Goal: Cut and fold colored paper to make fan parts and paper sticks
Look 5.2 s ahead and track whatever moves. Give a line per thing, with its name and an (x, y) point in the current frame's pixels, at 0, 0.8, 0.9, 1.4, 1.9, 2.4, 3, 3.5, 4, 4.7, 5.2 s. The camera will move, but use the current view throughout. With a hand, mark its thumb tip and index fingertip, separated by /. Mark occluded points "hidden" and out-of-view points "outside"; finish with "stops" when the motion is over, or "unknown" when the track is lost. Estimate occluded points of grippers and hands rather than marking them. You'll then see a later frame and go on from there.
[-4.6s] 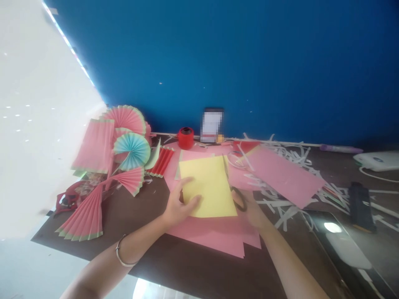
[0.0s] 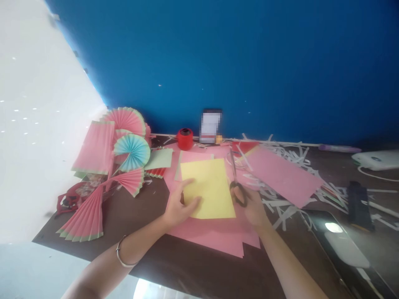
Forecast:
yellow paper sheet: (208, 189) (163, 163) (164, 164) (166, 163) (169, 161) (166, 137) (164, 150) stops
thin tape roll: (238, 161) (238, 161) (238, 161) (238, 161) (238, 161) (238, 161) (238, 161) (244, 148) (217, 174) (230, 199) (235, 218)
yellow paper strip: hidden (218, 197) (218, 197) (213, 179) (215, 184) (217, 185) (245, 189) stops
left hand: (197, 196)/(192, 180) (180, 177)/(181, 170) (181, 181)/(183, 174) (172, 179)/(178, 168) (172, 176)/(178, 173) (155, 157)/(162, 147) (173, 177)/(181, 175) (171, 177)/(178, 175) (207, 184)/(200, 166) (225, 210)/(224, 208) (222, 222)/(222, 216)

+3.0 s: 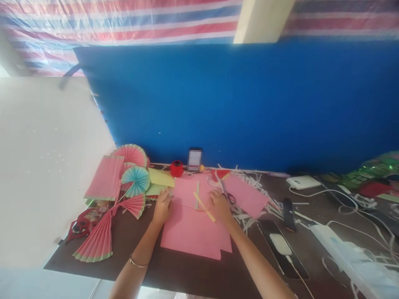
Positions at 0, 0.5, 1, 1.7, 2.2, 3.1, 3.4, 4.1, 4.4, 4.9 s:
thin tape roll: (214, 183) (217, 177) (200, 197) (206, 213) (207, 223) (261, 275) (256, 278) (245, 284) (239, 270) (228, 232)
yellow paper strip: hidden hidden hidden hidden hidden (213, 211) (197, 190) (195, 177) (210, 195) (221, 212)
left hand: (169, 201)/(175, 198) (167, 200)/(173, 199) (194, 205)/(189, 191) (204, 221)/(204, 221) (202, 228)/(203, 226) (200, 212)/(201, 216) (192, 192)/(198, 193) (197, 180)/(200, 179) (210, 195)/(211, 192) (217, 207)/(225, 214)
right hand: (212, 199)/(206, 196) (220, 173)/(218, 173) (210, 195)/(207, 193) (217, 214)/(213, 207) (220, 226)/(215, 218) (259, 259)/(254, 254) unknown

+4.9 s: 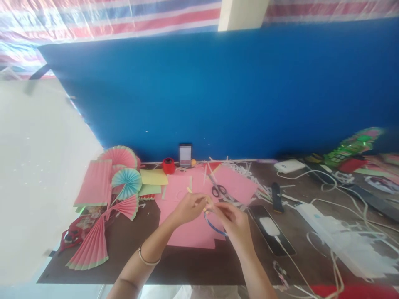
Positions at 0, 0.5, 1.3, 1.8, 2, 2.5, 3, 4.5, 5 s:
thin tape roll: (216, 222) (215, 220) (212, 212) (207, 218) (207, 216) (208, 216) (203, 213) (204, 209) (204, 209)
yellow paper strip: (209, 203) (208, 207) (203, 206) (200, 202) (200, 202) (199, 201) (193, 196) (186, 197) (182, 195)
left hand: (206, 199)/(214, 205) (207, 203)/(217, 210) (202, 197)/(208, 205) (195, 188)/(203, 195) (195, 188)/(202, 196) (194, 188)/(200, 198) (198, 195)/(202, 199) (179, 190)/(184, 192) (187, 192)/(187, 190)
right hand: (213, 207)/(214, 208) (210, 205)/(211, 205) (207, 207)/(208, 201) (208, 211)/(201, 205) (208, 213)/(200, 204) (211, 213)/(198, 203) (203, 209)/(196, 202) (209, 213)/(194, 203) (209, 213)/(194, 202)

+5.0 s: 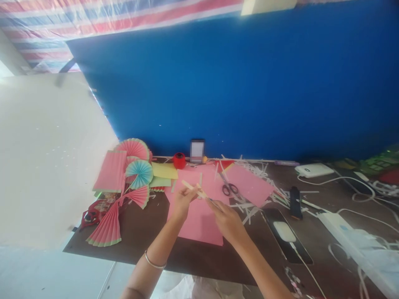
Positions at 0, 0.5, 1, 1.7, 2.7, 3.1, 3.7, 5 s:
thin tape roll: (215, 206) (210, 206) (215, 208) (216, 207) (217, 208) (214, 209) (212, 211) (228, 220)
yellow paper strip: (193, 189) (191, 189) (188, 187) (191, 189) (193, 193) (190, 194) (187, 199) (162, 192)
left hand: (198, 187)/(199, 186) (201, 191)/(205, 192) (194, 186)/(197, 186) (205, 194)/(209, 195) (178, 182)/(177, 178) (203, 204)/(209, 204) (200, 203)/(203, 207) (200, 179)/(200, 179)
right hand: (220, 210)/(204, 198) (215, 208)/(204, 198) (222, 211)/(206, 200) (220, 210)/(206, 197) (213, 204)/(210, 204) (211, 203)/(207, 204) (213, 206)/(207, 205) (226, 209)/(224, 208)

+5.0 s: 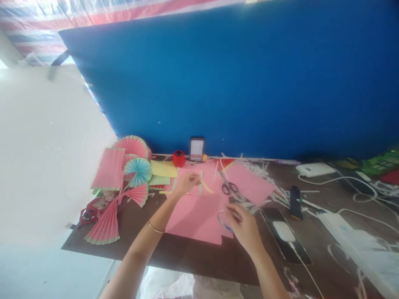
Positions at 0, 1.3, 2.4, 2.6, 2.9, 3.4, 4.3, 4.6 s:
thin tape roll: (227, 220) (205, 209) (209, 203) (210, 200) (204, 200) (197, 202) (200, 203) (201, 204)
yellow paper strip: (206, 187) (199, 195) (193, 191) (193, 191) (193, 189) (192, 193) (187, 194) (186, 194)
left hand: (200, 178)/(199, 177) (200, 194)/(202, 191) (190, 184)/(189, 178) (189, 184)/(189, 178) (188, 182)/(190, 178) (189, 188)/(198, 191) (184, 186)/(194, 187) (183, 185)/(192, 184)
right hand: (226, 209)/(224, 208) (202, 195)/(203, 183) (206, 201)/(198, 194) (208, 201)/(198, 193) (204, 199)/(197, 193) (203, 201)/(196, 195) (200, 206)/(188, 196) (200, 206)/(188, 195)

